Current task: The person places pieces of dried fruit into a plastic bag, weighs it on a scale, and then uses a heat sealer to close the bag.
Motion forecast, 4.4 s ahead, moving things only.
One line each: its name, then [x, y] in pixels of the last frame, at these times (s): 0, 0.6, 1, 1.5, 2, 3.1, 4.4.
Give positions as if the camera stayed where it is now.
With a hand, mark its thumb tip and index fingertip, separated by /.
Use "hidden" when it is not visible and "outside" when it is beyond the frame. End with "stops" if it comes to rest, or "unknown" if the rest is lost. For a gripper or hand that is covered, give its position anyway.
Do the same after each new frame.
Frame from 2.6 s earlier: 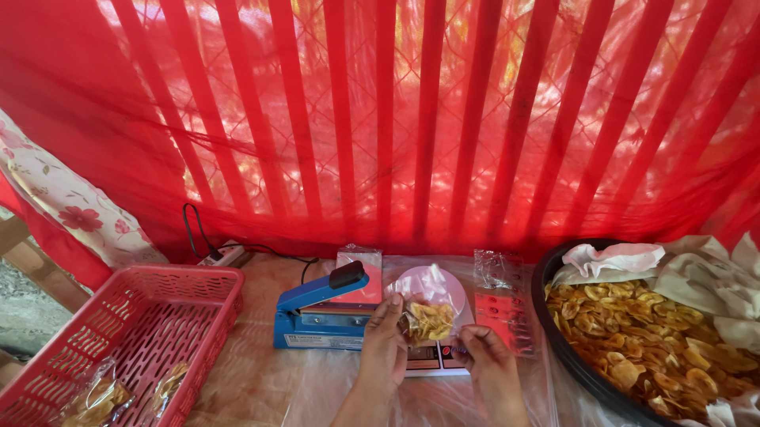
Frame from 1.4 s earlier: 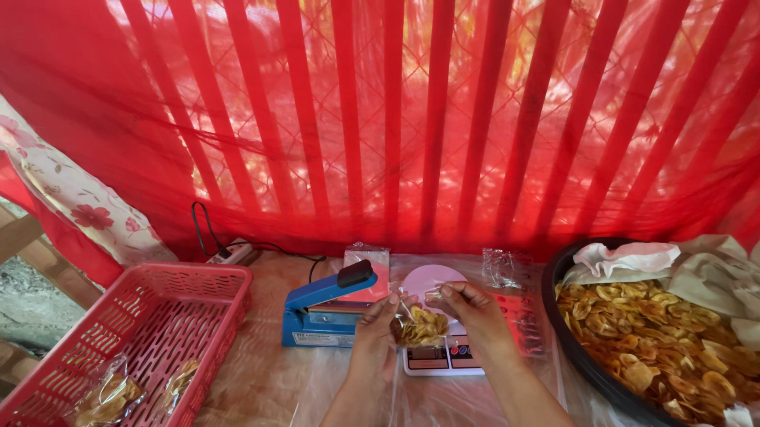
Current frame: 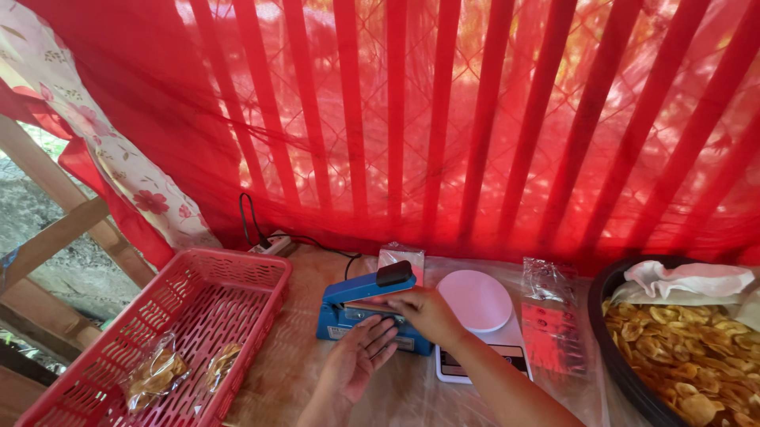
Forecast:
left hand: [360, 324]/[376, 318] [359, 315]/[363, 318] [358, 319]/[345, 317] [370, 323]/[363, 316] [371, 320]/[361, 314] [373, 323]/[360, 315] [378, 321]/[375, 315]
right hand: [394, 304]/[386, 298] [401, 329]/[387, 325] [403, 329]/[388, 321] [410, 325]/[398, 318] [408, 274]/[401, 246] [408, 308]/[396, 290] [421, 313]/[401, 295]

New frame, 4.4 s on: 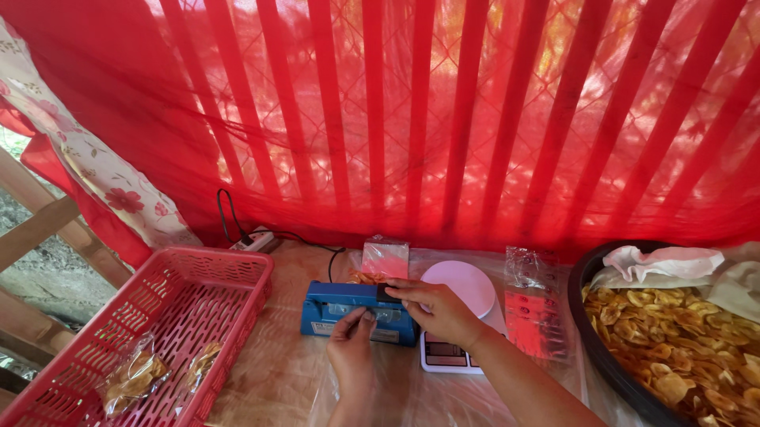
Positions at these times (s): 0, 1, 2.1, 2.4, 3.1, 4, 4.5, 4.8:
left hand: [367, 315]/[364, 309] [369, 307]/[366, 303] [372, 311]/[358, 309] [371, 313]/[357, 310] [360, 314]/[371, 319] [371, 313]/[376, 320] [369, 309]/[371, 323] [388, 298]/[392, 306]
right hand: [409, 305]/[389, 289] [394, 292]/[375, 277] [397, 305]/[381, 289] [398, 304]/[382, 289] [414, 310]/[387, 293] [417, 303]/[386, 291] [402, 290]/[375, 272] [419, 315]/[403, 267]

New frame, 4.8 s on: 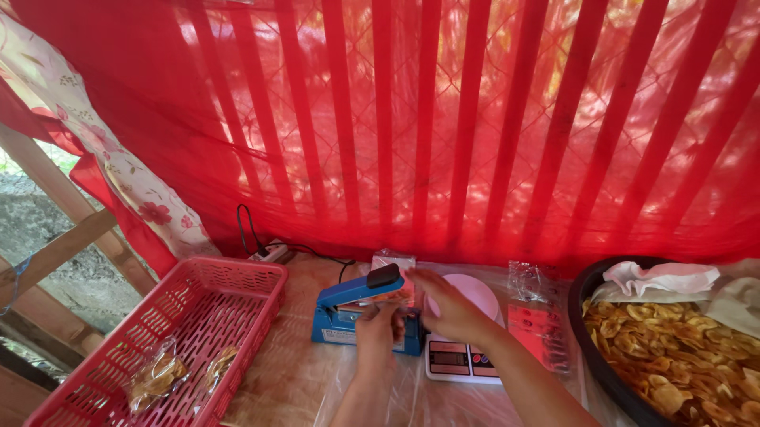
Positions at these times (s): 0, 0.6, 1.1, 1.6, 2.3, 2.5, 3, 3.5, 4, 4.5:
clear plastic bag of banana chips: [386, 301] [453, 357] [443, 359] [446, 368] [444, 373] [446, 373] [458, 367] [457, 371] [544, 296] [547, 291]
left hand: [395, 301]/[398, 309] [438, 340]/[431, 318] [420, 343]/[432, 344] [432, 357]/[434, 349] [427, 353]/[434, 358] [429, 353]/[433, 359] [459, 364]/[453, 348] [464, 369]/[460, 353] [446, 362]/[435, 335] [455, 367]/[452, 350]
right hand: [423, 317]/[408, 272] [461, 361]/[453, 342] [464, 357]/[449, 345] [460, 354]/[443, 345] [472, 323]/[464, 325] [474, 325]/[466, 329] [468, 330]/[462, 329] [478, 336]/[472, 334] [552, 264]/[558, 252] [542, 377]/[537, 373]

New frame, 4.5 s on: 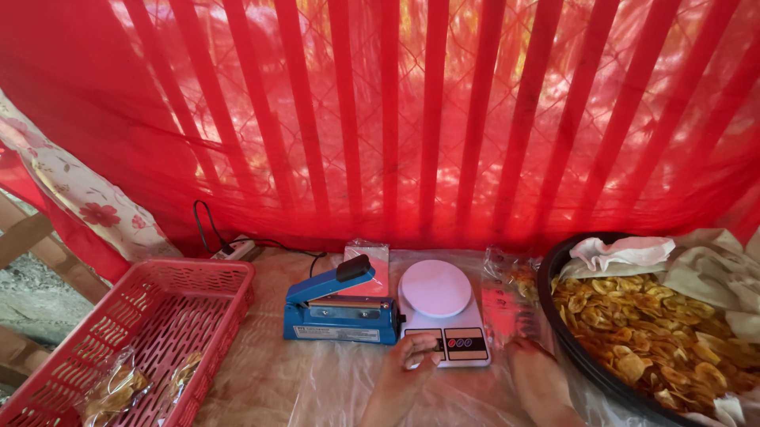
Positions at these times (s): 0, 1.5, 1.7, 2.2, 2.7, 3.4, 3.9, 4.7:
small clear plastic bag: [420, 356] [455, 347] [468, 349] [461, 318] [463, 316] [476, 316] [487, 316] [463, 293]
left hand: [437, 358]/[433, 342] [438, 338]/[434, 335] [450, 344]/[457, 335] [445, 315]/[451, 303] [447, 312]/[453, 303] [460, 313]/[466, 300] [468, 316]/[475, 302] [456, 293]/[453, 268]
right hand: [520, 361]/[515, 358] [480, 357]/[479, 350] [491, 353]/[475, 328] [617, 371]/[614, 347] [613, 371]/[596, 340] [605, 350]/[599, 332] [564, 288]/[551, 283] [589, 345]/[602, 317]

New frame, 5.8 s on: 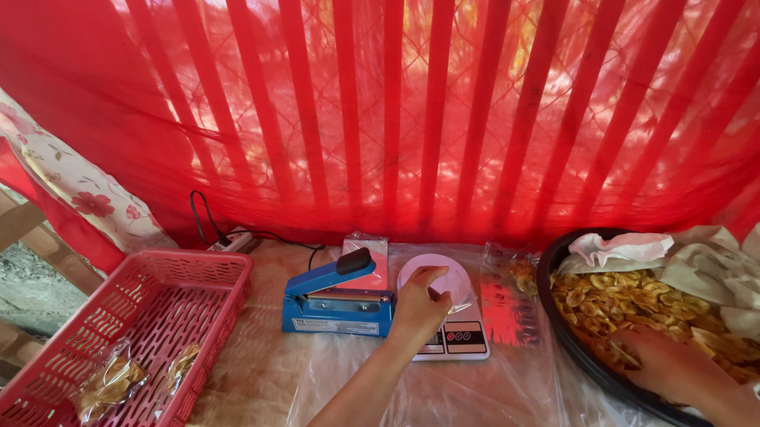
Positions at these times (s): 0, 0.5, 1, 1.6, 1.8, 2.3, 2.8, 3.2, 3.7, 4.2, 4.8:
small clear plastic bag: [455, 292] [458, 294] [478, 309] [474, 303] [476, 303] [446, 293] [443, 297] [443, 298] [444, 299] [453, 303] [460, 314]
handful of banana chips: [622, 352] [624, 332] [484, 284] [473, 289] [479, 302] hidden hidden hidden hidden hidden hidden
handful of banana chips: hidden hidden hidden hidden hidden hidden hidden hidden hidden [619, 305] [467, 287]
left hand: [448, 295]/[446, 268] [449, 300]/[448, 276] [476, 302]/[476, 279] [472, 303]/[465, 274] [471, 304]/[465, 275] [444, 291]/[442, 263] [439, 295]/[435, 269] [442, 296]/[438, 270] [443, 297]/[439, 271] [448, 301]/[447, 273] [462, 311]/[463, 283]
right hand: [622, 370]/[611, 337] [624, 330]/[625, 317] [492, 283]/[485, 273] [475, 295]/[476, 283] [474, 286]/[474, 269] [603, 347]/[625, 336] [643, 375]/[620, 348] [633, 326]/[636, 311] [623, 348]/[624, 318] [622, 311]/[631, 295] [470, 289]/[462, 277]

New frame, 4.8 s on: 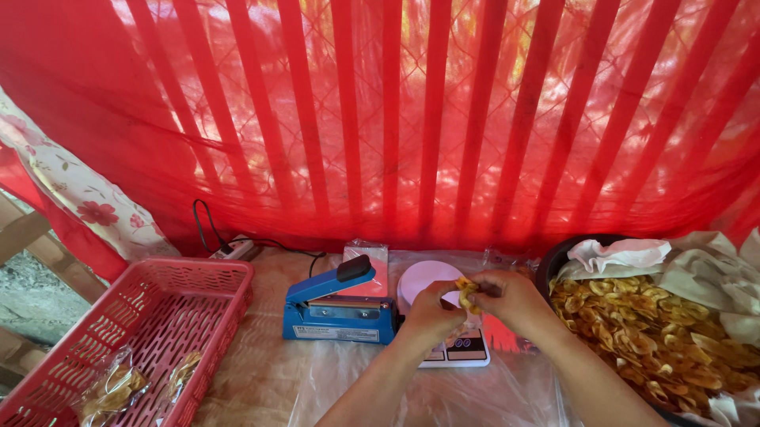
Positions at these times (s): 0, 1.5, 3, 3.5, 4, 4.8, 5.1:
small clear plastic bag: [461, 320] [453, 311] [477, 323] [459, 315] [456, 312] [472, 325] [465, 323]
handful of banana chips: hidden hidden hidden hidden [621, 348] [481, 298] [468, 303]
left hand: [462, 317]/[464, 289] [448, 305]/[450, 280] [470, 311]/[477, 292] [450, 305]/[458, 279] [448, 305]/[455, 281] [466, 319]/[476, 291] [462, 309]/[469, 288]
right hand: [470, 295]/[462, 283] [621, 365]/[610, 336] [483, 299]/[474, 281] [585, 311]/[577, 294] [624, 355]/[615, 338] [500, 301]/[491, 284] [486, 305]/[474, 290]

